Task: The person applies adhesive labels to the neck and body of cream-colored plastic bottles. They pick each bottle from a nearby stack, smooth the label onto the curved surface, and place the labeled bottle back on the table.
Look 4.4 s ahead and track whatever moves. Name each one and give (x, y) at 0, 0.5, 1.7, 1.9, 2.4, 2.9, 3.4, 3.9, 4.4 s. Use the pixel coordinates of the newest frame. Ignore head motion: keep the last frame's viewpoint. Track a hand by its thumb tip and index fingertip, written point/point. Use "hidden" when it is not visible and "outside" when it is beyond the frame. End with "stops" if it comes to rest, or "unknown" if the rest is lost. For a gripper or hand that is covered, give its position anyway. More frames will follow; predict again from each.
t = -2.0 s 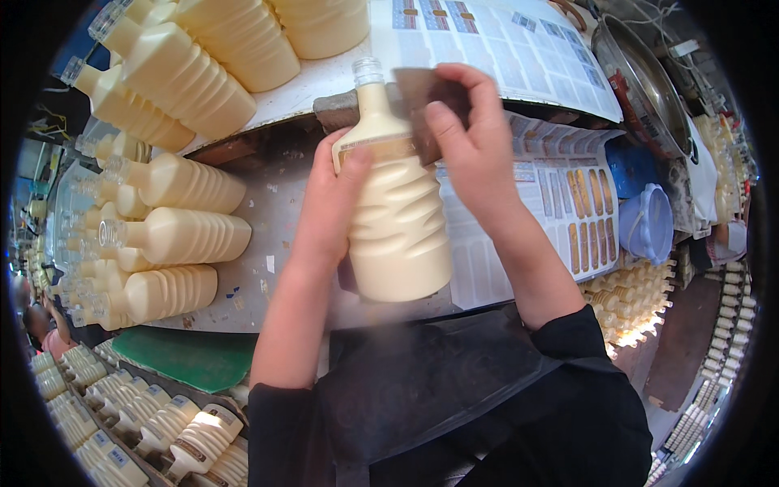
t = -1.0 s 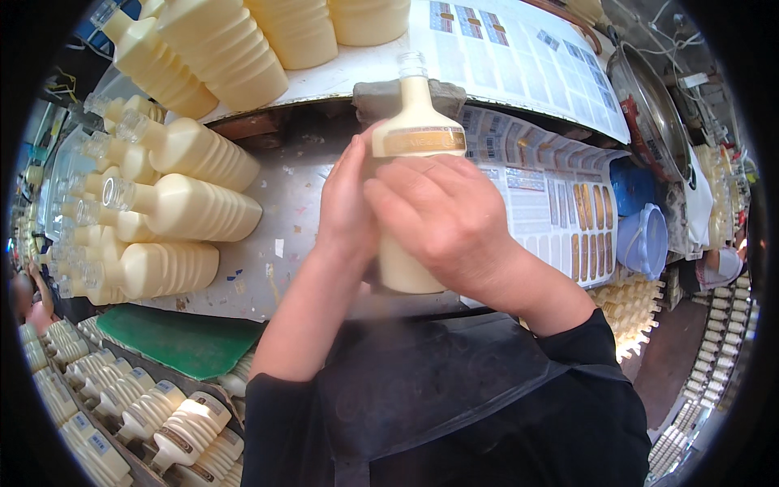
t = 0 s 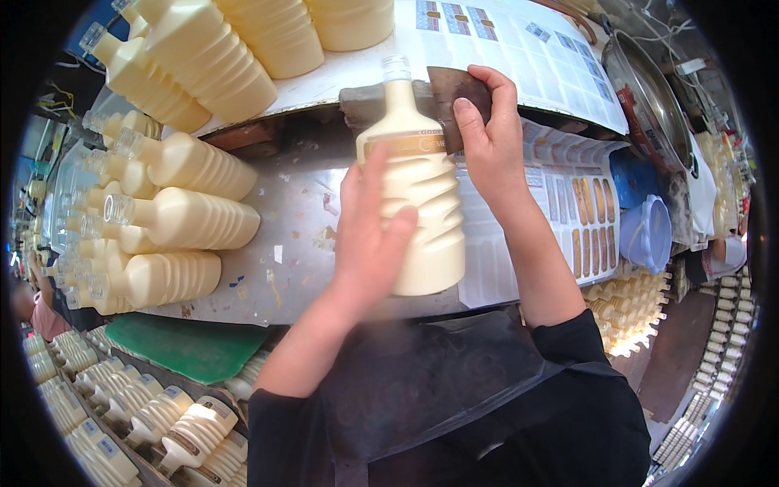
cream ribbed bottle: (414, 197) (412, 199) (412, 193) (411, 193) (413, 191) (417, 175) (409, 192) stops
brown flat scraper: (455, 103) (426, 97) (466, 187) (467, 189) (472, 148) (471, 136) (471, 127) (491, 83) hidden
clear label with gold crest: (482, 23) (482, 23) (482, 23) (482, 23) (482, 23) (482, 23) (482, 23) (479, 23) (511, 71)
left hand: (412, 214)/(377, 145) (422, 208)/(356, 148) (370, 133)/(379, 133) (363, 131)/(380, 137) (357, 134)/(380, 134) (379, 182)/(365, 157) (403, 213)/(352, 148) (404, 245)/(340, 181) (420, 279)/(355, 213)
right hand: (460, 100)/(473, 69) (434, 94)/(446, 59) (448, 121)/(438, 117) (438, 125)/(429, 118) (463, 149)/(462, 128) (342, 197)/(339, 189) (491, 113)/(491, 95) (491, 49)/(485, 48) (522, 107)/(516, 92)

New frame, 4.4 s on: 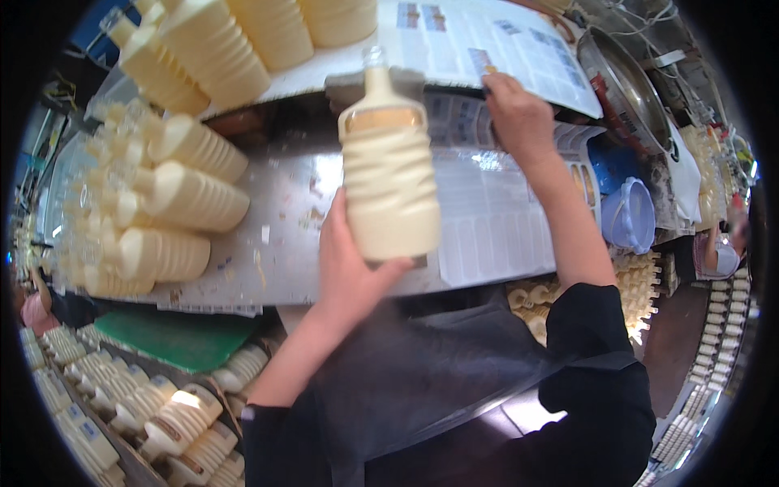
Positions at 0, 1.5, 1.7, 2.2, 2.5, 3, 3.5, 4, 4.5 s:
brown flat scraper: hidden (454, 278) (456, 277) (455, 282) (454, 281) (453, 278) (451, 278) (456, 279) (456, 296)
clear label with gold crest: (482, 61) (395, 225) (395, 225) (395, 223) (395, 224) (394, 226) (394, 225) (384, 224) (387, 225)
left hand: (401, 256)/(338, 190) (370, 216)/(346, 181) (359, 218)/(344, 182) (366, 222)/(341, 181) (365, 221)/(342, 182) (377, 222)/(343, 182) (376, 221)/(345, 183) (389, 242)/(337, 193) (393, 244)/(332, 192)
right hand: (495, 94)/(489, 81) (421, 218)/(426, 196) (431, 215)/(425, 196) (423, 219)/(419, 194) (422, 219)/(417, 194) (422, 214)/(419, 194) (427, 210)/(419, 194) (436, 215)/(420, 190) (446, 236)/(433, 204)

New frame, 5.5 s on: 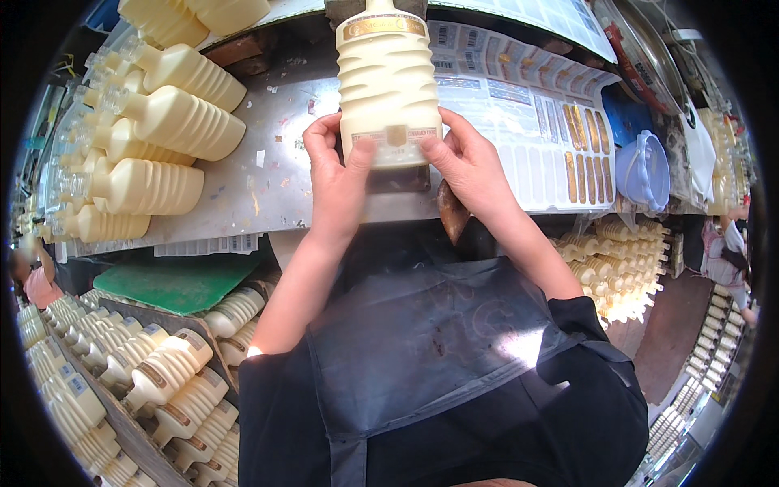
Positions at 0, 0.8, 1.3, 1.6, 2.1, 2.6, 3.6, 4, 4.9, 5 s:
brown flat scraper: (452, 211) (452, 208) (446, 121) (433, 129) (453, 152) (435, 142) (433, 164) (395, 146) (486, 142) (488, 144)
clear label with gold crest: (396, 138) (396, 139) (396, 140) (396, 140) (393, 139) (371, 141) (382, 137) (391, 135) (415, 129) (417, 128)
left hand: (368, 135)/(339, 115) (379, 136)/(342, 116) (381, 136)/(341, 113) (356, 131)/(340, 113) (356, 131)/(337, 112) (336, 134)/(330, 114) (389, 158)/(346, 115) (402, 147)/(367, 105) (391, 122)/(363, 102) (408, 147)/(362, 106)
right hand: (418, 139)/(428, 116) (418, 141)/(428, 117) (457, 109)/(450, 94) (428, 133)/(437, 98) (459, 142)/(467, 134) (444, 136)/(457, 123) (441, 148)/(452, 129) (399, 148)/(409, 125) (490, 124)/(491, 113) (487, 129)/(492, 110)

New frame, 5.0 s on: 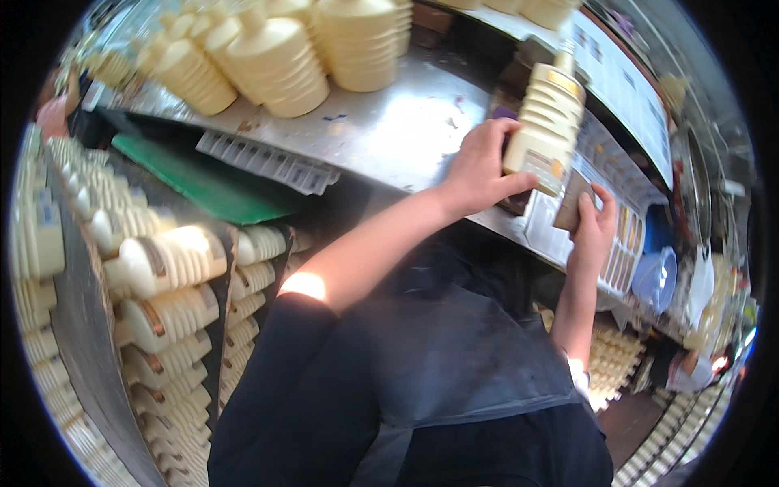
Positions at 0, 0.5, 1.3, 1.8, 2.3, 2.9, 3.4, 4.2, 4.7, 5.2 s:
cream ribbed bottle: (547, 119) (538, 115) (524, 117) (521, 118) (520, 119) (523, 120) (532, 123) (526, 121) (517, 116) (519, 116)
brown flat scraper: (572, 203) (554, 187) (551, 202) (553, 194) (532, 229) (562, 187) (556, 170) (545, 190) (550, 195) (557, 198)
clear label with gold crest: (544, 164) (537, 164) (525, 163) (521, 160) (519, 161) (524, 161) (522, 164) (520, 167) (518, 160) (519, 159)
left hand: (530, 174)/(511, 125) (526, 181)/(524, 130) (503, 133)/(496, 114) (497, 133)/(491, 110) (501, 135)/(493, 112) (512, 180)/(495, 122) (521, 186)/(514, 131) (511, 183)/(498, 129) (515, 146)/(492, 115) (497, 133)/(494, 118)
right hand: (579, 191)/(585, 181) (555, 183)/(565, 167) (560, 194)/(563, 183) (559, 190)/(568, 175) (540, 172)/(534, 162) (574, 186)/(570, 172) (564, 200)/(566, 179) (553, 187)/(565, 174) (564, 192)/(567, 184) (566, 193)/(573, 183)

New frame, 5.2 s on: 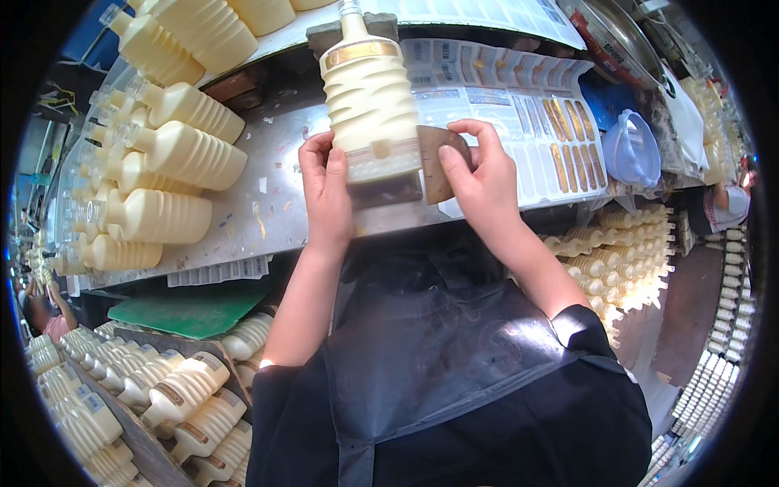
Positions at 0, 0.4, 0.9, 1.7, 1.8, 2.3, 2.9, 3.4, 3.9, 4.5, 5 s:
cream ribbed bottle: (370, 102) (379, 97) (382, 107) (356, 101) (353, 110) (344, 179) outside (116, 460) (82, 441) hidden hidden
brown flat scraper: (439, 162) (447, 151) (457, 138) (434, 108) (431, 104) (414, 85) (385, 20) (406, 49) (404, 97) (433, 172) (438, 148)
cream ribbed bottle: (190, 156) (190, 156) (190, 156) (190, 156) (190, 156) (190, 156) (190, 156) (190, 156) (190, 156) (269, 115) (371, 105)
clear label with gold crest: (380, 151) (399, 146) (393, 155) hidden hidden hidden hidden hidden hidden hidden hidden
left hand: (338, 149)/(333, 133) (334, 147)/(340, 134) (347, 137)/(325, 120) (305, 54)/(322, 50) (296, 60)/(312, 52) (312, 167)/(269, 163) unknown
right hand: (444, 152)/(450, 134) (364, 173)/(366, 168) (466, 118)/(469, 107) (333, 145)/(313, 119) (324, 172)/(300, 152) (417, 63)/(404, 54) outside (403, 30)/(390, 24) (415, 90)/(387, 65) (389, 140)/(378, 89) (387, 103)/(384, 94)

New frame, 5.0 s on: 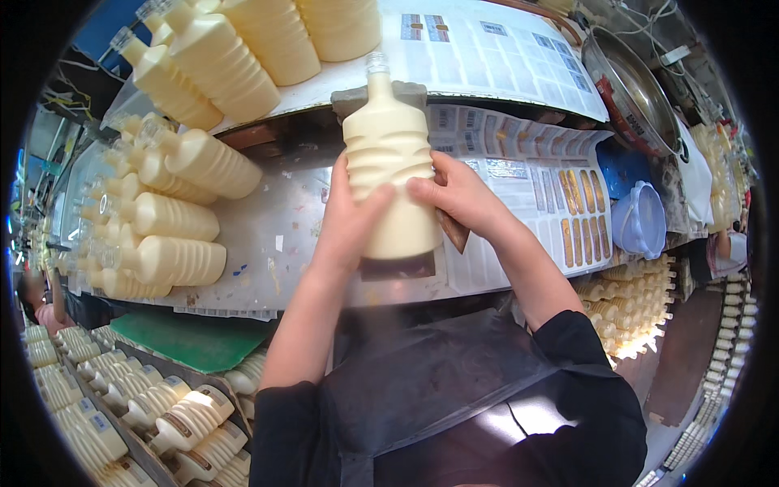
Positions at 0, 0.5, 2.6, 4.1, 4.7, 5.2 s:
brown flat scraper: (454, 228) (642, 120) hidden (442, 187) (448, 187) (452, 178)
cream ribbed bottle: (391, 170) (369, 190) (379, 172) (393, 180) stops
narrow silvery label strip: (506, 170) (506, 170) (473, 208) (382, 125) (391, 128) (393, 127)
left hand: (389, 188)/(363, 152) (381, 206)/(349, 158) (377, 197)/(348, 158) (349, 131)/(346, 118) (357, 120)/(355, 121) (355, 120)/(352, 121)
right hand: (409, 180)/(406, 163) (643, 90)/(645, 93) (503, 243)/(491, 218) (413, 116)/(415, 124) (427, 123)/(425, 131) (434, 119)/(431, 119)

